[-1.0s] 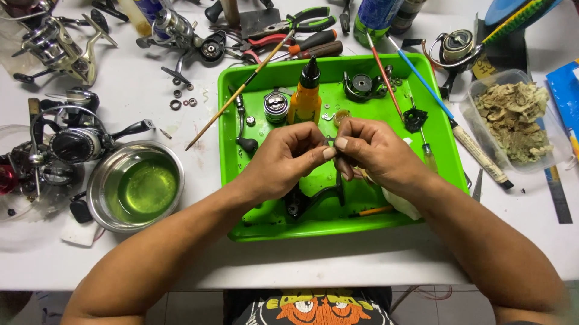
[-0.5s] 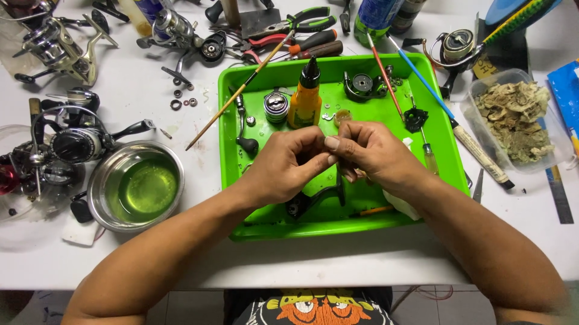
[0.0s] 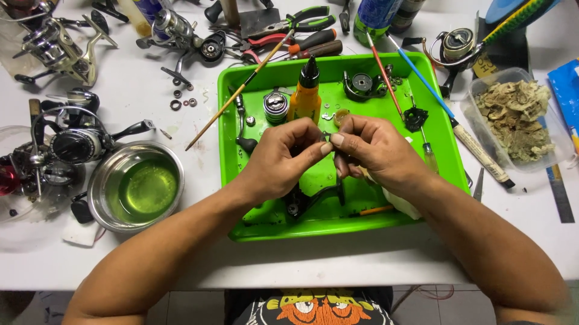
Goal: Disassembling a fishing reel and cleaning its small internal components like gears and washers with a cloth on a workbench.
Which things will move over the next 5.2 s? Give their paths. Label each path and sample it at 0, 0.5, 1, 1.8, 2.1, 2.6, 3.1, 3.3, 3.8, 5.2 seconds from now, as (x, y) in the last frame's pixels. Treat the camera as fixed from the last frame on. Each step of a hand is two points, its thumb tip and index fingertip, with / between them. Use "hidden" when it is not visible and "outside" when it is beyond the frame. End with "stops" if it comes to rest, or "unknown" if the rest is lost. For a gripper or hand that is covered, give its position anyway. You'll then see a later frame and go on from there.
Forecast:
small metal gear: (327, 138) (326, 144) (329, 142) (327, 146) (328, 145) (324, 138) (328, 147) (329, 150) (328, 141) (330, 143)
left hand: (328, 146)/(321, 152) (331, 152)/(323, 159) (331, 149)/(322, 157) (328, 153)/(322, 162) (329, 150)/(325, 159) (323, 140)/(318, 149) (332, 153)/(329, 162) (334, 155)/(333, 162) (328, 146)/(323, 155) (326, 142)/(332, 153)
right hand: (332, 136)/(339, 150) (327, 139)/(336, 156) (332, 138)/(338, 154) (330, 139)/(338, 155) (330, 138)/(338, 154) (348, 122)/(346, 134) (334, 141)/(334, 159) (333, 145)/(334, 162) (346, 117)/(340, 135) (335, 138)/(338, 149)

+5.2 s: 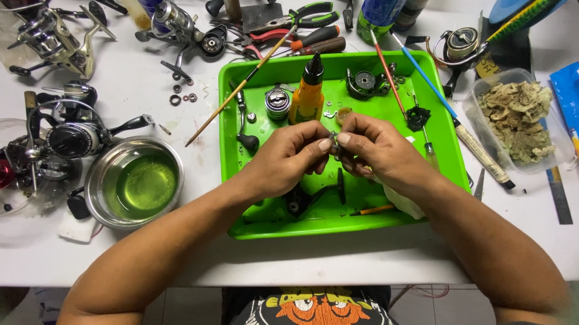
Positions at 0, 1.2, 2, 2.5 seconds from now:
left hand: (329, 140)/(335, 152) (324, 135)/(321, 151) (327, 139)/(326, 150) (331, 143)/(328, 159)
right hand: (338, 137)/(341, 148) (333, 153)/(338, 155) (334, 155)/(337, 153) (337, 156)/(339, 165)

